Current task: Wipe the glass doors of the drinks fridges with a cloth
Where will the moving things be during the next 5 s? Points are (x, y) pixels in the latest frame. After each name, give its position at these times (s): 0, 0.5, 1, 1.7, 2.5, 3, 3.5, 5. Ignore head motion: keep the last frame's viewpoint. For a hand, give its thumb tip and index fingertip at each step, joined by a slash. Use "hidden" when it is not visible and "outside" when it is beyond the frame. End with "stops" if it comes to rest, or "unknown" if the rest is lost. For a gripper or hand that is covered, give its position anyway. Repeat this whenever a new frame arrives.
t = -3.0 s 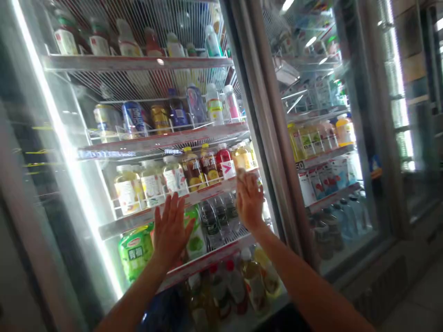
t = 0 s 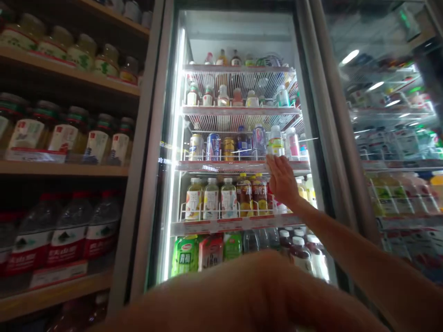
small crumpled beige cloth: (272, 162) (297, 148) (248, 148) (176, 148) (197, 186) (210, 189) (220, 202) (222, 197)
right hand: (278, 171)/(274, 154) (284, 159)/(294, 143) unknown

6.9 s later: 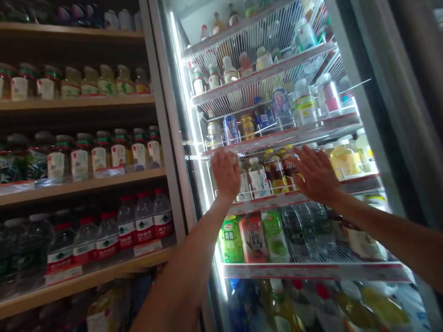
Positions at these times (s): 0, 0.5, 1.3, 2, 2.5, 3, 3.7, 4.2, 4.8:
small crumpled beige cloth: (220, 157) (253, 154) (251, 158) (222, 165) (242, 178) (236, 179) (244, 200) (217, 201) (235, 213)
left hand: (233, 163)/(229, 153) (252, 163)/(252, 151) (249, 165)/(250, 154) (235, 175)/(235, 164) (246, 190)/(247, 176) (243, 195)/(244, 183) (243, 211)/(248, 201) (230, 211)/(229, 198) (237, 226)/(241, 214)
right hand: (292, 174)/(287, 158) (294, 174)/(287, 156) (293, 174)/(286, 155) (292, 174)/(287, 154) (293, 174)/(286, 155) (293, 174)/(287, 156) (293, 174)/(287, 155) (294, 173)/(287, 155) (255, 218)/(247, 204)

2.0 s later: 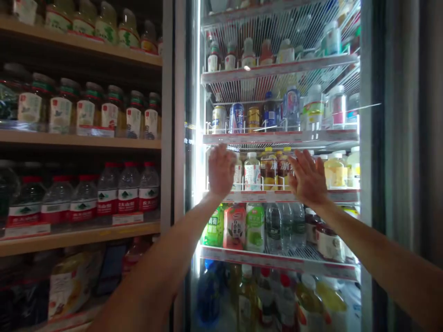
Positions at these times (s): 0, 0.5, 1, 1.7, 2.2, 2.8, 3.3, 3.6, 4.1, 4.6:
small crumpled beige cloth: (221, 152) (238, 169) (232, 169) (236, 191) (209, 187) (224, 201) (230, 234) (223, 246) (193, 223) (223, 210)
left hand: (233, 165)/(234, 154) (239, 181)/(244, 168) (235, 185)/(240, 174) (232, 201)/(239, 192) (220, 198)/(221, 186) (224, 214)/(230, 203) (227, 246)/(235, 239) (216, 259)/(226, 253) (196, 235)/(203, 226) (220, 231)/(227, 223)
right hand: (286, 175)/(287, 155) (287, 175)/(286, 156) (287, 175)/(286, 157) (287, 176)/(286, 156) (288, 175)/(286, 156) (243, 209)/(238, 194) (235, 231)/(230, 214) (242, 239)/(233, 223) (245, 241)/(235, 227) (254, 236)/(247, 218)

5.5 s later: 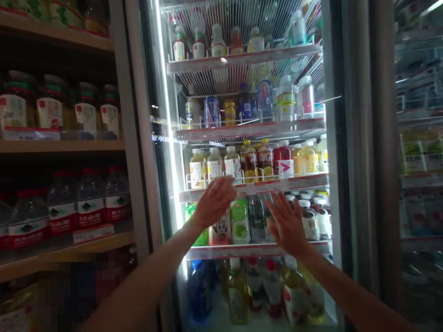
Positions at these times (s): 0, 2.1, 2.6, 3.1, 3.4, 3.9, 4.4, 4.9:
small crumpled beige cloth: (229, 184) (227, 172) (229, 173) (249, 150) (238, 147) (262, 132) (270, 138) (312, 142)
left hand: (231, 201)/(239, 193) (235, 185)/(236, 172) (233, 185)/(237, 173) (247, 166)/(250, 147) (235, 168)/(230, 143) (211, 172)/(198, 152) (210, 173)/(198, 153) (212, 177)/(203, 159)

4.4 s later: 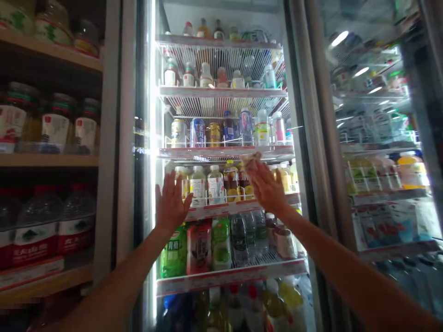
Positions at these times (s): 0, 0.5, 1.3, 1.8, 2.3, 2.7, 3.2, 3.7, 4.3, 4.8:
small crumpled beige cloth: (250, 162) (284, 167) (277, 178) (279, 186) (274, 187) (281, 197) (263, 213) (233, 232) (303, 226) (265, 252)
left hand: (192, 193)/(181, 173) (194, 197)/(186, 180) (201, 207)/(195, 188) (207, 218)/(202, 200) (209, 230)/(205, 211) (210, 231)/(204, 211) (208, 242)/(205, 223) (212, 250)/(206, 230) (212, 261)/(205, 242) (217, 268)/(210, 250)
right hand: (259, 180)/(253, 167) (272, 186)/(272, 172) (275, 195)/(272, 182) (267, 209)/(266, 192) (264, 216)/(266, 200) (265, 224)/(268, 205) (260, 240)/(259, 221) (243, 258)/(238, 240) (285, 251)/(289, 232) (269, 282)/(265, 257)

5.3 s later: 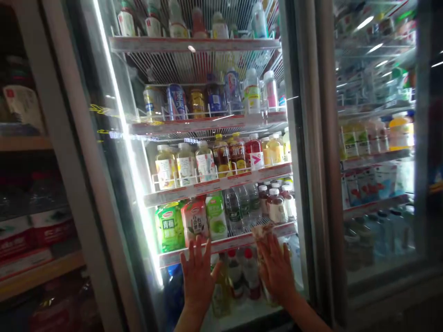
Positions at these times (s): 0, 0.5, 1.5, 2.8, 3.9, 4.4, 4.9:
small crumpled beige cloth: (262, 232) (298, 214) (214, 238) (171, 216) (139, 192) (196, 186) (226, 167)
left hand: (214, 256)/(210, 240) (213, 258)/(210, 243) (187, 257)/(177, 241) (149, 267)/(139, 248) (121, 229)/(103, 209) (166, 214)/(155, 194) (199, 201)/(187, 180)
right hand: (266, 255)/(262, 239) (284, 236)/(289, 221) (229, 262)/(217, 242) (179, 252)/(164, 235) (165, 221)/(135, 204) (207, 207)/(194, 191) (229, 199)/(224, 182)

